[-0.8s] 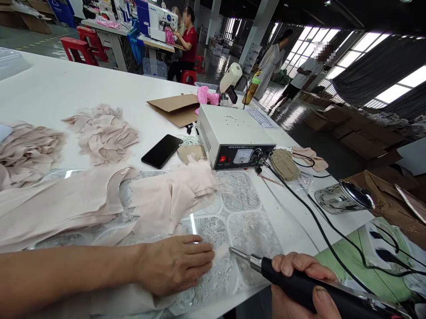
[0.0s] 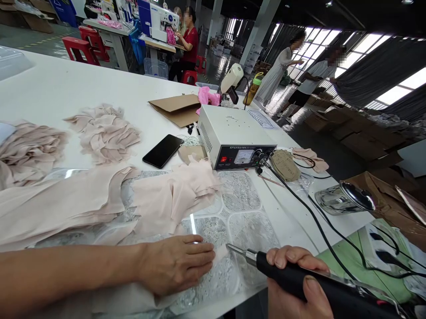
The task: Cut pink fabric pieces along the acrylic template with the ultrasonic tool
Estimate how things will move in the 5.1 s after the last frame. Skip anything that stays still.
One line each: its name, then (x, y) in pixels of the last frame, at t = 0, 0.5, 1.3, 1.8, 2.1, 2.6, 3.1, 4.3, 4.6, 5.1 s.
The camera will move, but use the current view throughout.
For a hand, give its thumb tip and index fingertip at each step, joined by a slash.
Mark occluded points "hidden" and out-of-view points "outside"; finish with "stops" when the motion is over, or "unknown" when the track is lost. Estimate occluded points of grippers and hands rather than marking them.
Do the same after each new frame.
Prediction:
black ultrasonic cutting tool: (310, 287) (302, 290) (311, 303) (310, 306) (317, 310) outside (349, 300) (348, 282) (345, 277) (337, 269)
sheer pink fabric piece: (153, 294) (147, 298) (142, 300) (142, 300) (141, 300) (134, 299) (162, 265) (178, 248) stops
left hand: (201, 283)/(215, 269) (203, 283)/(214, 268) (203, 282)/(212, 273) (203, 282)/(212, 273) (202, 284)/(212, 272) (197, 269)/(209, 266) (214, 254)/(222, 254) (210, 251)/(212, 248) stops
right hand: (308, 274)/(303, 269) (301, 281)/(294, 272) (311, 296)/(300, 282) (309, 295)/(300, 283) (315, 297)/(308, 285) (306, 285)/(304, 278) (308, 262)/(308, 254) (310, 253)/(309, 245) (312, 253)/(309, 244) (308, 250)/(306, 240)

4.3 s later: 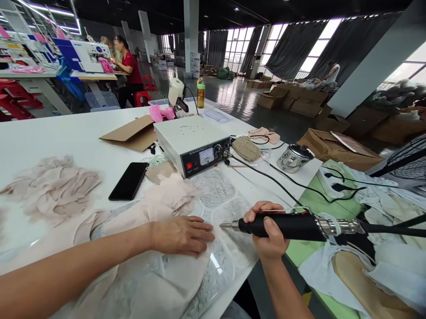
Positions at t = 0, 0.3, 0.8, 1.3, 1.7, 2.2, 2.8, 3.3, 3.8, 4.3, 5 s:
black ultrasonic cutting tool: (285, 227) (284, 225) (280, 222) (279, 221) (280, 232) (276, 232) (276, 239) (272, 239) (270, 248) (282, 250) (291, 248)
left hand: (201, 257)/(203, 253) (200, 258)/(200, 254) (200, 258)/(201, 253) (200, 259)/(202, 251) (199, 259)/(203, 252) (200, 259)/(202, 252) (201, 259)/(202, 254) (201, 258)/(202, 255) (200, 259)/(201, 257) (200, 258)/(200, 253) (187, 288)/(191, 295)
right hand: (266, 218)/(264, 211) (267, 217)/(264, 210) (264, 216)/(261, 209) (263, 214)/(260, 207) (270, 227)/(264, 218) (264, 227)/(259, 220) (264, 234)/(258, 228) (257, 232)/(253, 229) (257, 243)/(252, 237) (269, 244)/(261, 236) (271, 237)/(266, 230)

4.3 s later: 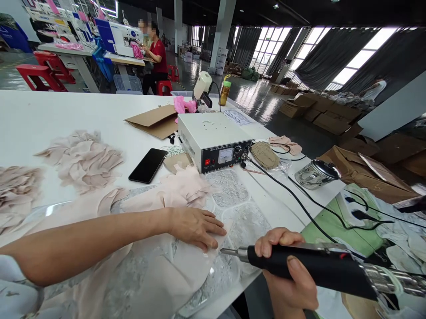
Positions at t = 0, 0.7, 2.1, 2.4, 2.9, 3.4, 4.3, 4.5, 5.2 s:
black ultrasonic cutting tool: (308, 265) (316, 265) (294, 266) (286, 258) (283, 254) (282, 252) (285, 248) (284, 250) (281, 246)
sheer pink fabric piece: (178, 259) (178, 261) (192, 284) (192, 277) (192, 275) (193, 273) stops
left hand: (208, 251)/(208, 246) (192, 276)/(197, 284) (190, 288)/(202, 282) (190, 269)/(194, 273) (191, 266)/(195, 269) (192, 264)/(197, 266) (196, 260)/(198, 265) stops
right hand: (293, 256)/(284, 246) (293, 249)/(288, 240) (281, 253)/(274, 243) (275, 248)/(268, 239) (273, 245)/(265, 236) (276, 244)/(268, 235) (279, 240)/(272, 231) (279, 243)/(273, 234) (274, 238)/(270, 230)

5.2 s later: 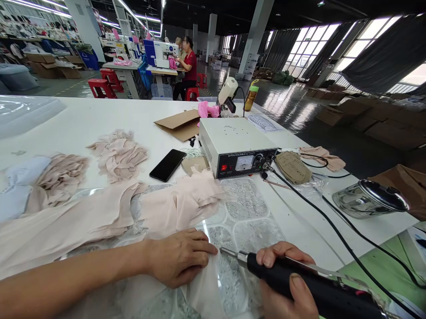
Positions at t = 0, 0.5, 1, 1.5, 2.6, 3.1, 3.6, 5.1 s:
black ultrasonic cutting tool: (304, 284) (303, 281) (313, 285) (323, 305) (325, 304) (319, 303) outside (327, 315)
sheer pink fabric piece: (194, 279) (194, 279) (197, 281) (202, 287) stops
left hand: (200, 269)/(201, 275) (200, 269)/(200, 275) (201, 270)/(203, 275) (202, 272)/(226, 268) (208, 292)/(221, 271) (208, 295)/(221, 272) (209, 288)/(221, 269) (206, 296)/(220, 271)
right hand: (294, 270)/(289, 258) (291, 266)/(289, 260) (295, 267)/(292, 259) (306, 287)/(296, 275) (310, 286)/(302, 272) (298, 283)/(293, 275) (315, 297)/(306, 286) (303, 290)/(297, 282)

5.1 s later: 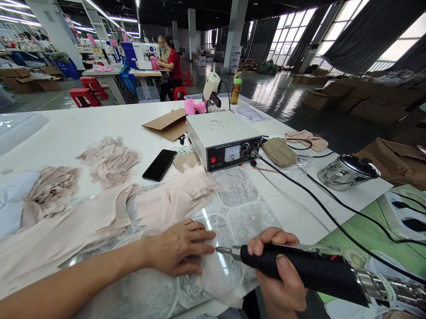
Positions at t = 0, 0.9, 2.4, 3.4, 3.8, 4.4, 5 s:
black ultrasonic cutting tool: (300, 268) (307, 268) (311, 283) (313, 284) (304, 277) (317, 280) (337, 308)
sheer pink fabric piece: (200, 268) (197, 257) (189, 257) (186, 257) (187, 256) (187, 249) (180, 251)
left hand: (204, 275)/(215, 253) (203, 267)/(218, 253) (209, 282)/(216, 258) (210, 291)/(219, 264) (208, 291)/(218, 263) (208, 278)/(219, 253) (210, 288)/(222, 267)
right hand: (281, 252)/(277, 247) (292, 255)/(288, 247) (299, 271)/(285, 260) (301, 268)/(292, 256) (286, 261)/(280, 251) (299, 262)/(291, 251) (325, 291)/(313, 279)

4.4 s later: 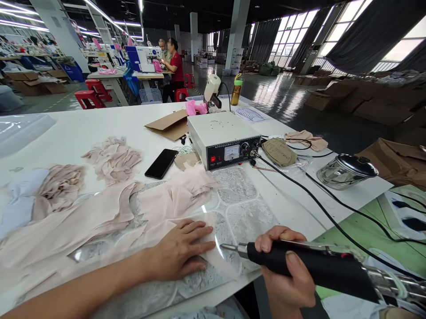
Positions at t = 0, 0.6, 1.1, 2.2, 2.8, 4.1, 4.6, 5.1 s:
black ultrasonic cutting tool: (306, 267) (324, 292) (332, 305) (334, 304) (288, 248) (299, 263) (306, 274) (318, 285)
sheer pink fabric piece: (186, 243) (180, 244) (179, 243) (177, 241) (178, 238) (176, 242) stops
left hand: (207, 270)/(217, 247) (208, 279)/(220, 260) (210, 281)/(221, 263) (213, 285)/(225, 268) (209, 286)/(224, 267) stops
right hand: (290, 251)/(283, 241) (313, 277)/(303, 268) (319, 292)/(310, 280) (329, 293)/(316, 278) (266, 234)/(266, 228) (276, 247)/(274, 243) (284, 256)/(280, 252) (296, 269)/(291, 262)

